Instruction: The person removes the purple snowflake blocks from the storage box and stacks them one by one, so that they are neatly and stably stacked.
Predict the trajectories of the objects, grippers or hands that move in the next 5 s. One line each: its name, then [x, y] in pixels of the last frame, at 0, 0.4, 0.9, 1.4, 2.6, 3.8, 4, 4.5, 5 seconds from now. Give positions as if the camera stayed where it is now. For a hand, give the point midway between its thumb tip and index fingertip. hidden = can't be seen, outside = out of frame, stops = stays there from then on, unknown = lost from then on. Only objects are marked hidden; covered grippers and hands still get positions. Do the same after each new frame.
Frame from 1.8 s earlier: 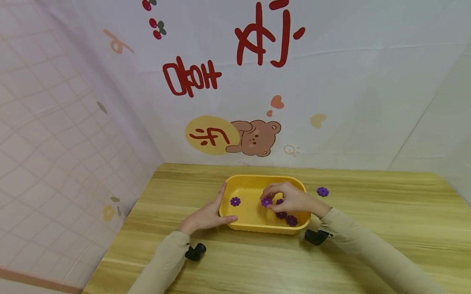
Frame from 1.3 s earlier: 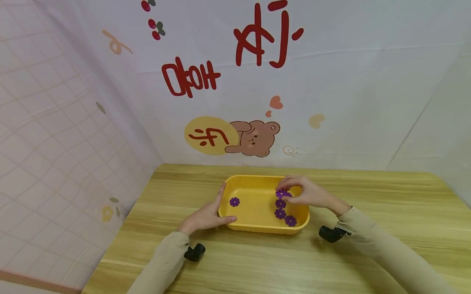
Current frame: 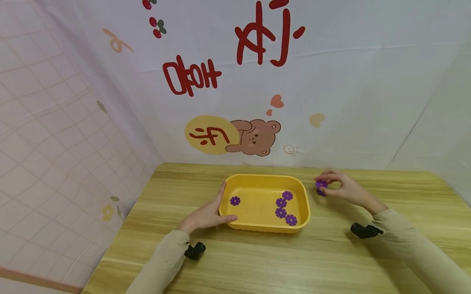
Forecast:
purple snowflake block: [281, 203] [281, 203] [281, 203] [281, 203] [281, 203] [281, 203] [281, 203] [281, 202] [270, 204]
right hand: [321, 186] [324, 189] [324, 190] [323, 191] [309, 187] [280, 197] [276, 199] [273, 200] [266, 204]

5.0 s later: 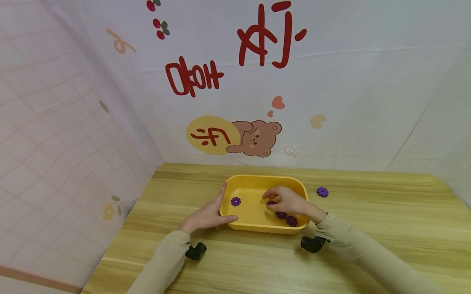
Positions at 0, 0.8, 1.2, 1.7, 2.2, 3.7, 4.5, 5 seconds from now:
purple snowflake block: [271, 204] [267, 206] [266, 208] [262, 204] [271, 197] [320, 186] [322, 189] [322, 190]
right hand: [267, 204] [266, 209] [265, 210] [262, 208] [271, 200] [320, 187] [324, 190] [324, 191]

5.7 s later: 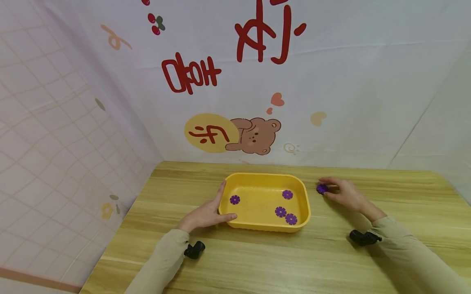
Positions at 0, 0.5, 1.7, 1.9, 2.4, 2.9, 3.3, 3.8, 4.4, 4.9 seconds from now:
purple snowflake block: [280, 212] [280, 212] [280, 212] [280, 212] [280, 212] [271, 211] [264, 213] [263, 212] [261, 211] [261, 201]
right hand: [324, 188] [319, 181] [291, 193] [285, 200] [277, 212] [269, 216] [264, 217] [264, 216] [262, 214] [262, 205]

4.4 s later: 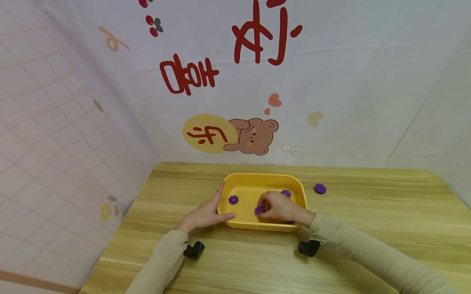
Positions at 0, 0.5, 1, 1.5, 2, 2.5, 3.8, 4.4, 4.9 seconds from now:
purple snowflake block: [260, 211] [259, 200] [267, 191] [287, 181] [303, 179] [315, 181] [319, 188] stops
right hand: [260, 214] [260, 205] [268, 195] [287, 184] [305, 181] [315, 183] [322, 189] stops

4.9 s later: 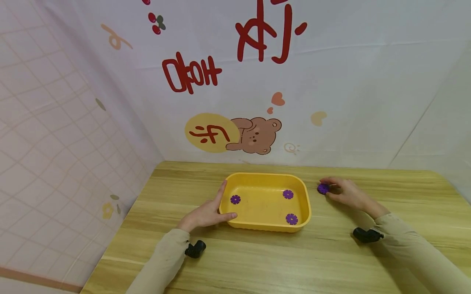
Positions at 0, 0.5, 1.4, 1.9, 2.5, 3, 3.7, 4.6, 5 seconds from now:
purple snowflake block: [291, 219] [291, 219] [291, 219] [291, 219] hidden hidden [272, 211] [262, 214] [259, 212]
right hand: [325, 189] [322, 184] [295, 190] [287, 207] [285, 225] [266, 217] [271, 213] [261, 217] [259, 217]

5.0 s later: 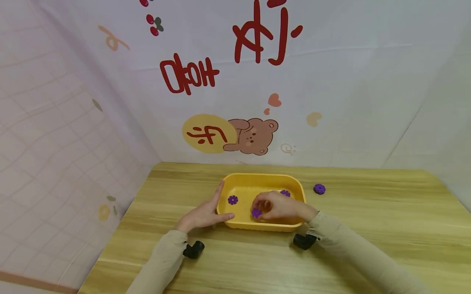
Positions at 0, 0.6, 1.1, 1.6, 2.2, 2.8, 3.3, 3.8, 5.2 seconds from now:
purple snowflake block: [256, 212] [266, 202] [281, 195] [299, 187] [313, 185] [319, 186] stops
right hand: [256, 217] [265, 206] [281, 198] [299, 190] [315, 187] [320, 188] [321, 188] [320, 188] [315, 176]

